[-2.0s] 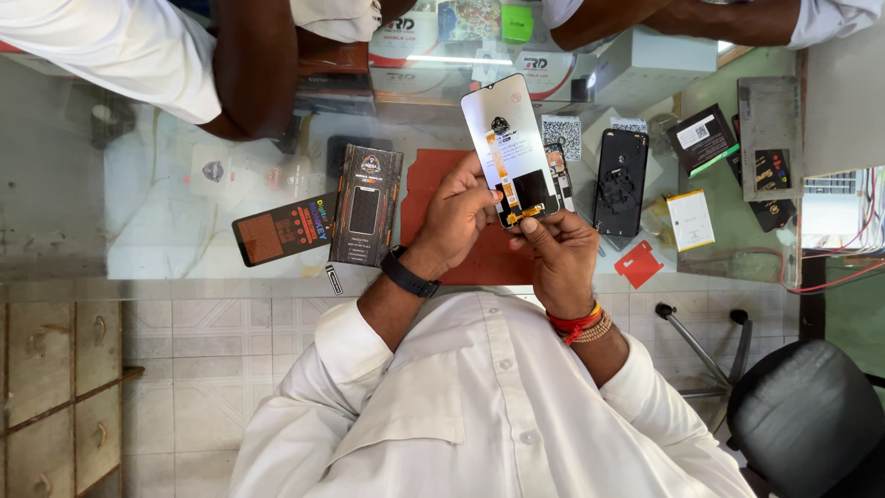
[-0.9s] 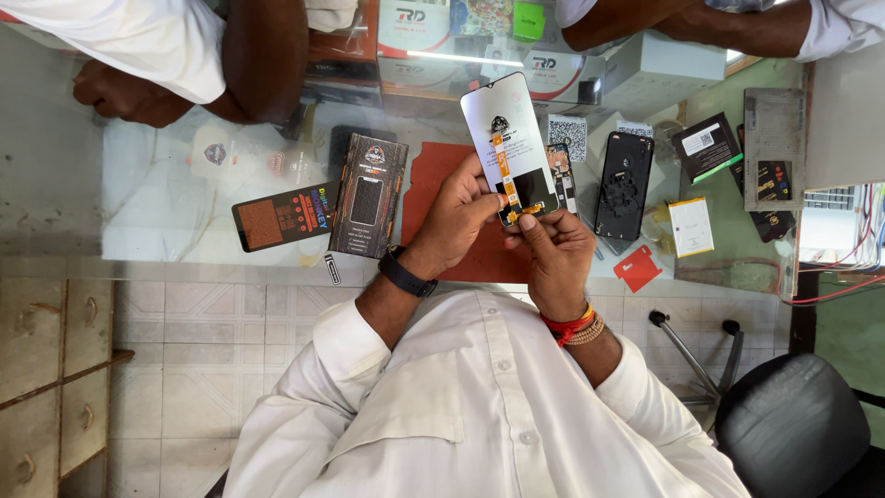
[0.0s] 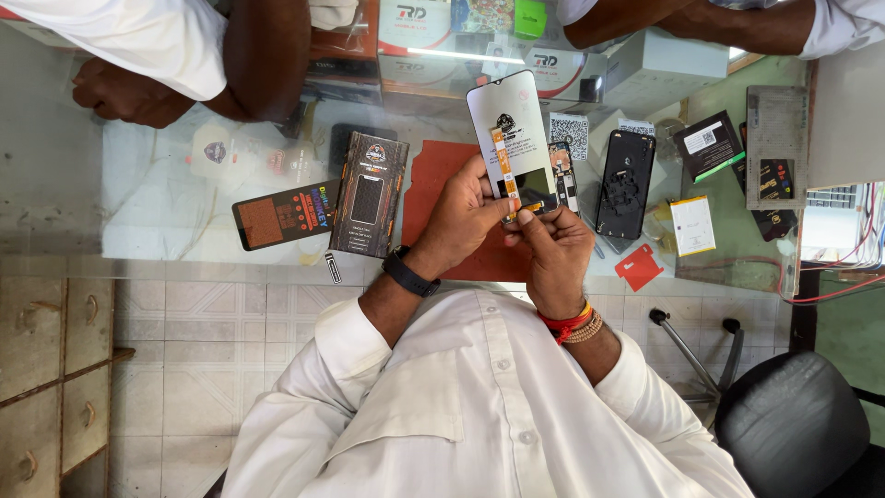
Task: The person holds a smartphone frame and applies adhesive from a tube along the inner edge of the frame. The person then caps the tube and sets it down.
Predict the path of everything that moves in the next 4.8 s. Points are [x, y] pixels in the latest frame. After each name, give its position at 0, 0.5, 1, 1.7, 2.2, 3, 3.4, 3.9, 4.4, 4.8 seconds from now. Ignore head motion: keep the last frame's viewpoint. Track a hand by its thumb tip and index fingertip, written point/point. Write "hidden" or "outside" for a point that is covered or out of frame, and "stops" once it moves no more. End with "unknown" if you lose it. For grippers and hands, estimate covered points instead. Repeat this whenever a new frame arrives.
white-backed replacement phone screen: [512, 148] [488, 171] [455, 194] [471, 198] [470, 206] [501, 227] [499, 231] [500, 226] [454, 250] [471, 241]
smartphone frame: [564, 177] [564, 177] [564, 177] [564, 177] [564, 177] [564, 177] [564, 177] [564, 177] [583, 244] [634, 249]
left hand: [516, 198]/[518, 168] [487, 180]/[497, 181] [441, 178]/[454, 184] [470, 206]/[473, 198] [474, 213]/[472, 212] [513, 239]/[508, 227] [507, 236]/[502, 221] [506, 232]/[506, 222] [461, 253]/[443, 221] [479, 242]/[460, 193]
right hand: [526, 212]/[522, 215] [498, 234]/[494, 231] [459, 255]/[457, 246] [529, 226]/[489, 232] [513, 254]/[491, 245] [562, 239]/[544, 245] [581, 231]/[552, 245] [540, 247]/[531, 243] [563, 250]/[585, 230] [555, 266]/[604, 214]

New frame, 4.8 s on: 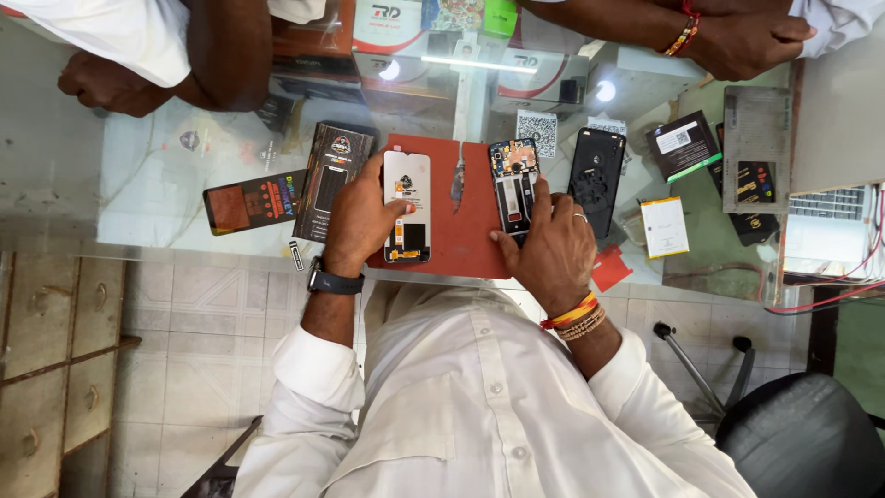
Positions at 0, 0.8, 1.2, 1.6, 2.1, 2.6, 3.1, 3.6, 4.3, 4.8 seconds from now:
white-backed replacement phone screen: [407, 206] [381, 189] [356, 161] stops
smartphone frame: [517, 187] [469, 197] [445, 204] [444, 208] [439, 186] [412, 171] [410, 166] [413, 174] [184, 130] [219, 144]
left hand: [411, 206]/[389, 150] [381, 176]/[361, 134] [411, 157]/[413, 149] [402, 149]/[407, 143] [421, 147]/[406, 127] [343, 78]/[434, 106] [318, 86]/[397, 87] [321, 96]/[400, 90] [69, 94]/[156, 55] [137, 98]/[221, 87]
right hand: [492, 235]/[545, 175] [418, 236]/[472, 188] [378, 248]/[435, 189] [419, 247]/[433, 215] [422, 226]/[440, 192] [425, 241]/[445, 207] [408, 238]/[407, 218] [412, 231]/[425, 219] [468, 223]/[469, 230] [444, 236]/[446, 240]

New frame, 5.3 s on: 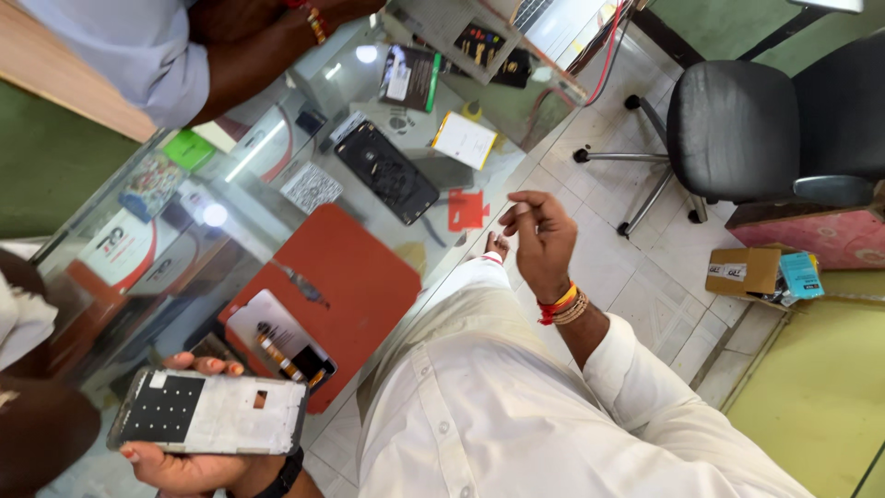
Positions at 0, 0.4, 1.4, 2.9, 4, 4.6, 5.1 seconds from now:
smartphone frame: [212, 412] [381, 219] hidden [450, 253] [383, 242] [374, 220] [375, 219]
yellow adhesive tube: hidden hidden hidden [656, 93] [448, 179] [439, 178] [435, 166]
small white tube cap: hidden hidden hidden hidden [419, 171] [413, 153] [416, 138]
blue and black screwdriver: hidden hidden hidden [641, 89] [428, 103] stops
left hand: [125, 455]/[180, 376] [364, 209]/[382, 187] [456, 88]/[448, 96] [405, 256]/[395, 237] [333, 239]/[336, 216] [352, 199]/[332, 201] [357, 201]/[338, 207]
right hand: [522, 203]/[512, 195] outside outside [635, 96]/[646, 88] [456, 182]/[428, 175] [442, 184]/[430, 172] [442, 175]/[428, 155]

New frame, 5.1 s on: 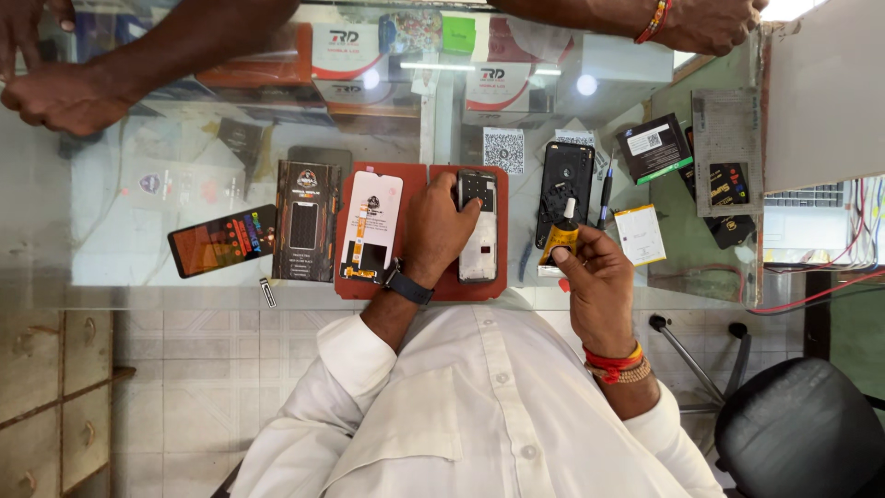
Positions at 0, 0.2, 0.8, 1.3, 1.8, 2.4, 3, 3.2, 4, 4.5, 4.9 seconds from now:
smartphone frame: [477, 227] [473, 227] [465, 209] stops
yellow adhesive tube: [560, 241] [559, 240] [545, 254] [533, 234] [509, 215] [513, 255] [523, 247] [519, 242] [516, 235] [519, 242] [510, 248]
small white tube cap: [570, 208] [569, 207] [569, 219] [548, 213] [512, 165] [518, 246] [543, 199] [540, 196] [524, 186] [537, 199] [521, 214]
left hand: [480, 200]/[462, 189] [473, 206]/[445, 190] [510, 256]/[512, 234] [515, 256]/[522, 256] [505, 244]/[506, 246] [498, 261]/[501, 261] [506, 270]/[501, 287] [499, 264]/[500, 280] [504, 264]/[513, 271] [501, 266]/[508, 267] [498, 265]/[494, 270]
right hand: [557, 253]/[564, 227] [554, 252]/[562, 228] [542, 261]/[555, 236] [534, 250]/[553, 221] [516, 255]/[520, 250] [509, 269]/[526, 249] [526, 264]/[522, 274] [527, 264]/[524, 259] [517, 268]/[521, 262] stops

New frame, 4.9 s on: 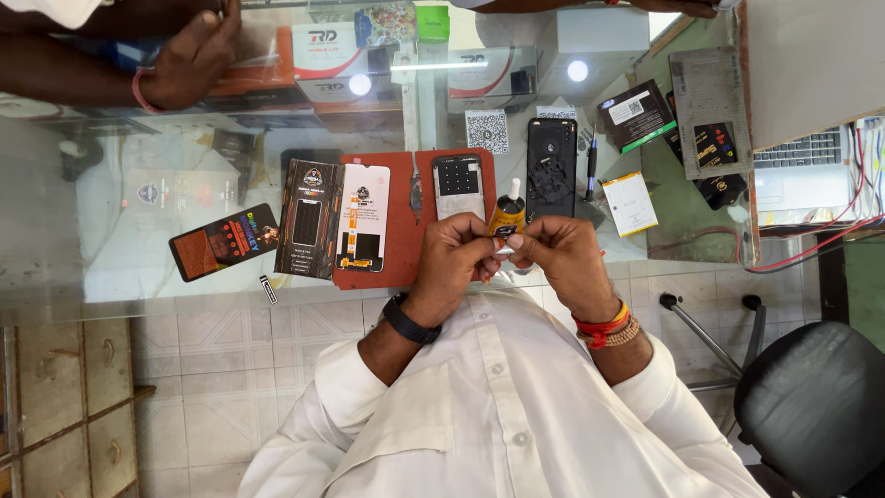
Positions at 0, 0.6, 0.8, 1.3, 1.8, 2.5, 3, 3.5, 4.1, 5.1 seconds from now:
smartphone frame: [459, 192] [459, 192] [459, 192] [459, 192] [459, 192] [459, 192] [459, 192] [459, 192] [459, 192] [476, 188]
yellow adhesive tube: [506, 223] [498, 210] [505, 214] [511, 212] [540, 222] [533, 245] [575, 230] [611, 208] [682, 180] [644, 169]
small white tube cap: [514, 188] [489, 166] [498, 169] [509, 172] [521, 198] [501, 232] [545, 217] [531, 202] hidden hidden
left hand: [496, 240]/[492, 245] [495, 230]/[498, 234] [496, 234]/[506, 236] [503, 235]/[510, 241] [510, 232]/[501, 222] [522, 233]/[506, 228] [560, 231]/[544, 205] [530, 206]/[530, 198] [612, 223]/[611, 206] [482, 187]/[444, 158]
right hand: [512, 239]/[514, 239] [516, 241]/[514, 231] [520, 234]/[522, 230] [527, 228]/[545, 208] [558, 229]/[533, 221] [550, 245]/[527, 245] [588, 231]/[564, 229] [631, 209]/[606, 211] [705, 188]/[674, 181] [661, 176]/[640, 179]

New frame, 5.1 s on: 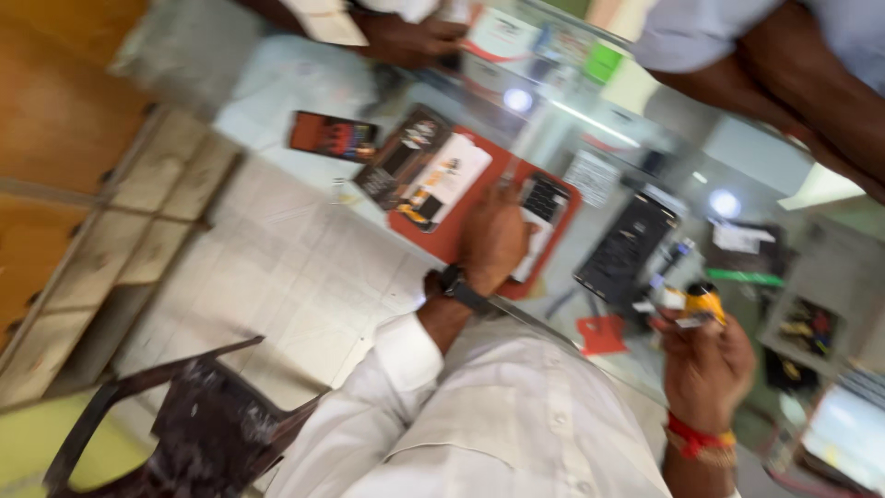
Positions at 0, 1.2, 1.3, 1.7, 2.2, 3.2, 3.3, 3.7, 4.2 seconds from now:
smartphone frame: [536, 221] [465, 231] [470, 233] [483, 237] [487, 234] [475, 233] [475, 237] [466, 240] [461, 239]
yellow adhesive tube: [702, 304] [528, 247] [521, 245] [522, 218] [484, 200] [577, 247] [568, 247] [531, 232] [532, 234]
left hand: [542, 224]/[525, 179] [456, 207]/[492, 195] [465, 192]/[497, 191] [471, 184]/[518, 206] [477, 172]/[491, 178] [456, 168]/[523, 179] [460, 173]/[521, 174] [460, 177]/[522, 191] [462, 178]/[525, 195]
right hand: [715, 320]/[693, 312] [537, 261]/[522, 247] [531, 258]/[518, 244] [531, 235]/[529, 221] [496, 213]/[493, 202] [580, 267]/[583, 247] [572, 265]/[575, 245] [535, 244]/[542, 227] [536, 246]/[544, 230]

